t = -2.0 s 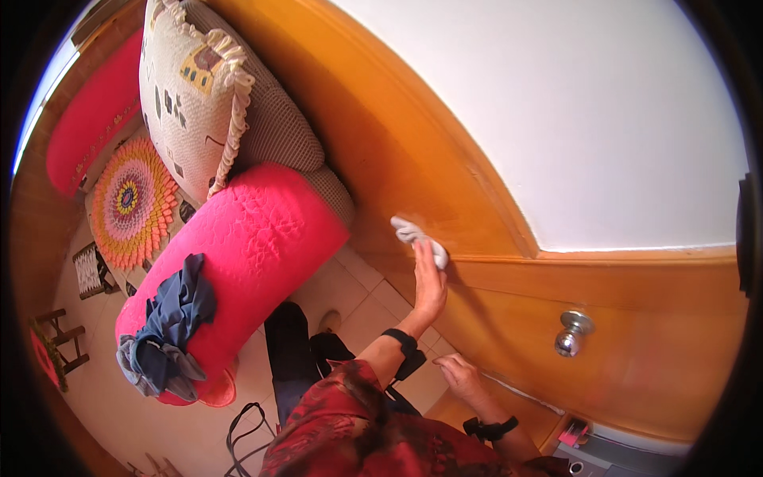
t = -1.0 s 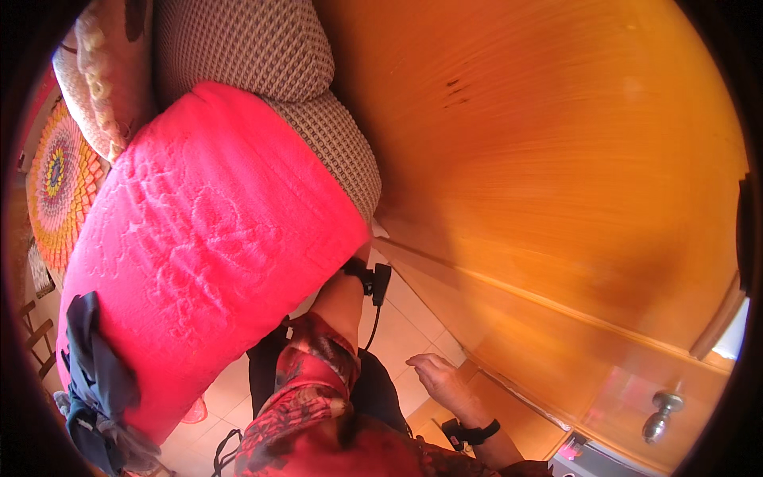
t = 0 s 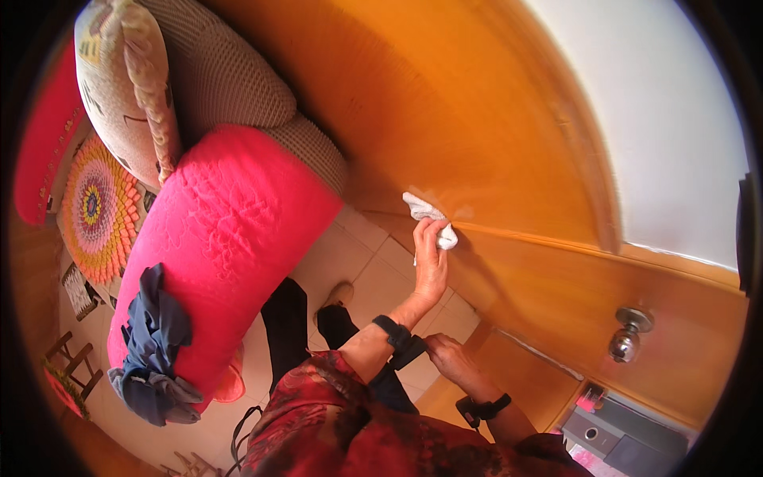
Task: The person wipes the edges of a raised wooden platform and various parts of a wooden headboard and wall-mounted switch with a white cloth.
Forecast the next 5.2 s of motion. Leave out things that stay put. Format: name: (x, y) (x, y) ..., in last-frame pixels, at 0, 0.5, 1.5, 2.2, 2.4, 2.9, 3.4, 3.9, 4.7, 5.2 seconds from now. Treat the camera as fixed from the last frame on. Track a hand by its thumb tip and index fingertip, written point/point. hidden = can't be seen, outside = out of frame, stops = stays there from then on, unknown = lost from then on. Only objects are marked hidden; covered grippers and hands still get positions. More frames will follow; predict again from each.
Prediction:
white cloth: (430, 219) (381, 223) (371, 199) (483, 122) (507, 138) (546, 195) outside (232, 287) (440, 315) (532, 177)
left hand: (441, 246)/(444, 223) (378, 221)/(372, 208) (363, 189)/(356, 181) (499, 179)/(467, 115) (539, 205)/(534, 149) (526, 241)/(564, 234) outside (113, 232)/(207, 178) (402, 330)/(447, 249) (196, 327)/(213, 306)
right hand: (430, 351)/(425, 344) (409, 320)/(403, 314) (397, 332)/(390, 323) (433, 355)/(426, 345) (438, 355)/(434, 346) (442, 349)/(435, 340) (426, 339)/(419, 327) (432, 439)/(493, 364) (433, 325)/(451, 281) (547, 189)/(570, 148)

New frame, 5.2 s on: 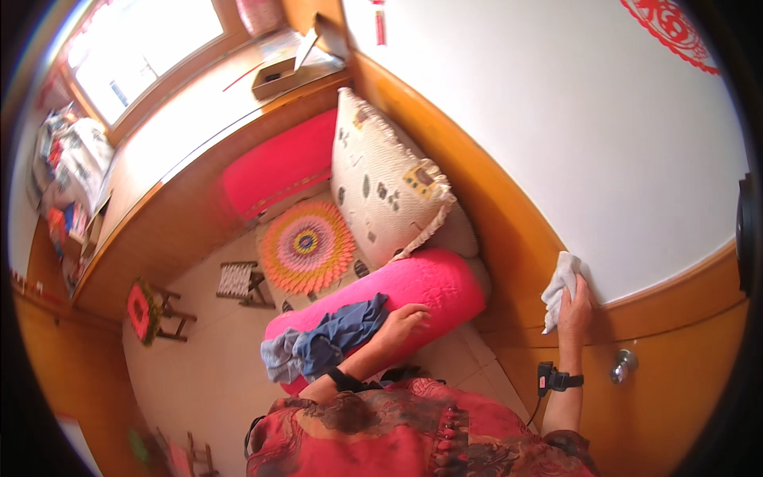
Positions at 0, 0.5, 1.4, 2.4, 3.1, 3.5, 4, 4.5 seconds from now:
white cloth: (561, 286) (459, 285) (341, 336) (276, 321) (269, 281) (242, 258) (219, 255) (199, 251)
left hand: (420, 315)/(429, 312) (317, 371)/(323, 364) (253, 446)/(257, 444) (216, 411)/(220, 409) (192, 367)/(197, 368) (200, 365)/(205, 364) (195, 371)/(200, 369) (221, 385)/(226, 383)
right hand: (568, 291)/(578, 273) (478, 277)/(471, 263) (343, 325)/(345, 321) (277, 311)/(281, 308) (269, 271)/(273, 270) (239, 249)/(246, 251) (216, 246)/(219, 247) (195, 243)/(198, 244)

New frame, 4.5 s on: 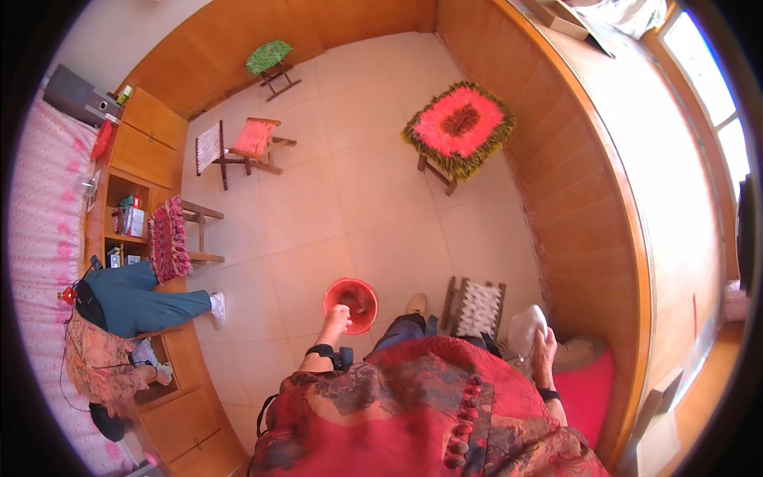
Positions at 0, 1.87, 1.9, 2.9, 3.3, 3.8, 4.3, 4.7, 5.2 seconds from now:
white cloth: (526, 332) (460, 207) (457, 203) (419, 124) (426, 105) (389, 86) (349, 59) (333, 58) (298, 78)
left hand: (345, 308)/(349, 309) (322, 295)/(325, 294) (321, 295)/(324, 294) (310, 206)/(312, 207) (299, 192)/(301, 194) (287, 176)/(291, 178) (273, 165)/(276, 167) (282, 186)/(287, 189) (362, 184)/(365, 186)
right hand: (539, 330)/(536, 328) (466, 198)/(468, 199) (464, 195)/(466, 196) (422, 113)/(424, 114) (428, 97)/(430, 100) (392, 76)/(395, 78) (351, 50)/(354, 53) (333, 50)/(336, 51) (291, 73)/(291, 78)

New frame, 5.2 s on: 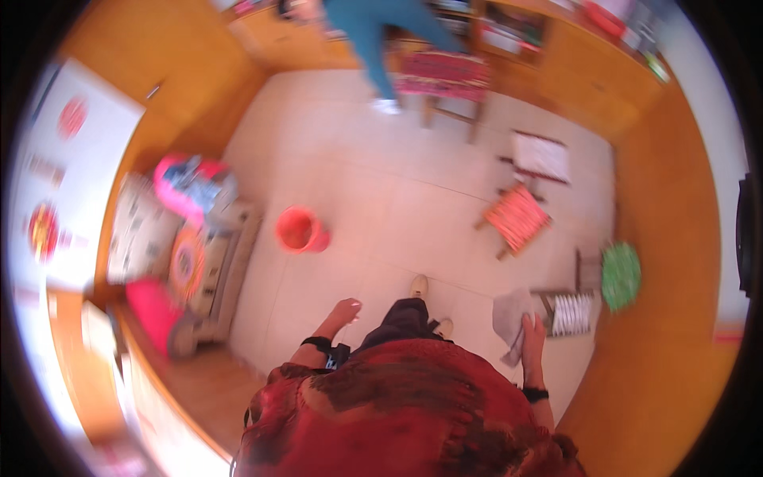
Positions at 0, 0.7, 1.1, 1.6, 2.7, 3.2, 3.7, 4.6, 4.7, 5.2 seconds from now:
white cloth: (514, 321) (260, 306) (213, 324) (166, 331) (135, 319) (125, 291) (117, 257) (122, 190) (121, 188) (118, 201)
left hand: (358, 307)/(359, 307) (254, 320)/(260, 305) (203, 328)/(205, 322) (165, 346)/(168, 344) (131, 327)/(133, 322) (139, 344)/(138, 344) (140, 328)/(137, 329) (141, 333)/(136, 334) stops
right hand: (525, 317)/(525, 311) (263, 302)/(261, 297) (210, 308)/(216, 312) (163, 317)/(168, 316) (133, 310)/(135, 312) (121, 282)/(123, 282) (112, 247)/(115, 248) (118, 186)/(118, 183) (117, 185)/(117, 181) (114, 199)/(115, 196)

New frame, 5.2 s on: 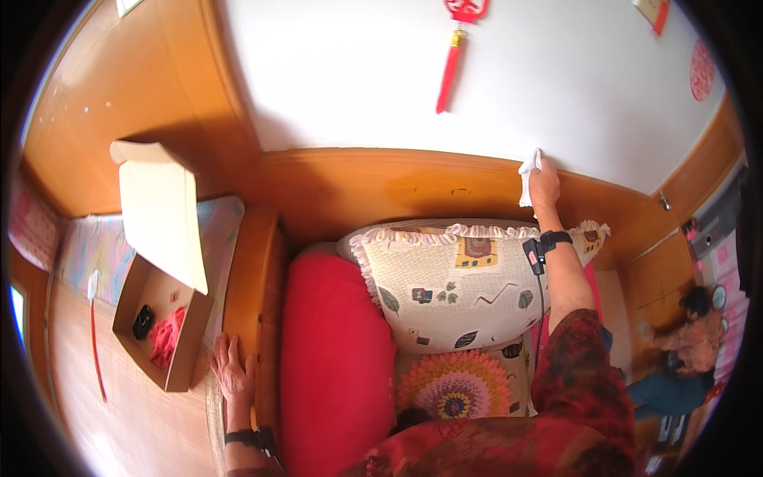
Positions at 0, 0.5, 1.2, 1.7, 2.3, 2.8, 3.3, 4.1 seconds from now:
white cloth: (529, 178) (407, 167) (285, 167) (465, 173) (462, 187) (315, 182) (277, 187) (419, 171)
right hand: (535, 166)/(537, 161) (412, 161)/(416, 156) (273, 166)/(273, 162) (469, 167)/(469, 160) (471, 175)/(477, 166) (311, 178)/(317, 167) (287, 170)/(284, 158) (418, 160)/(429, 152)

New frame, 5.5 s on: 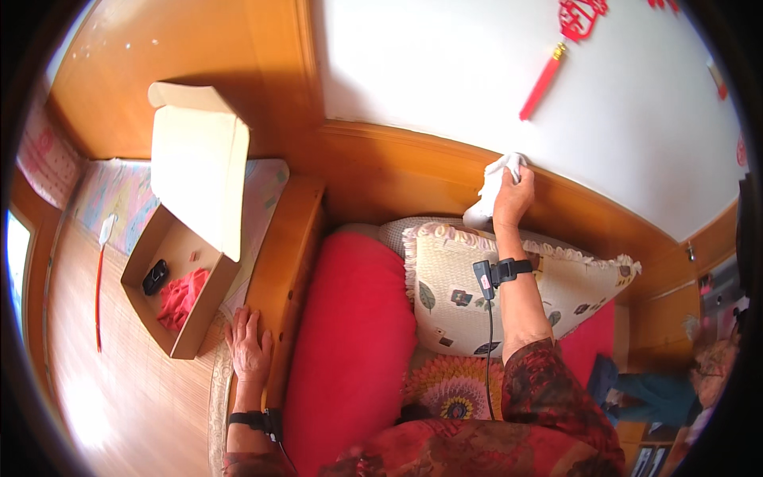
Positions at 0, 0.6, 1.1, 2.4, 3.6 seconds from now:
white cloth: (494, 190) (342, 153) (313, 166) (430, 177) (397, 195)
right hand: (506, 170)/(514, 166) (328, 139)/(322, 129) (299, 171)/(292, 163) (444, 151)/(428, 142) (402, 164)/(398, 161)

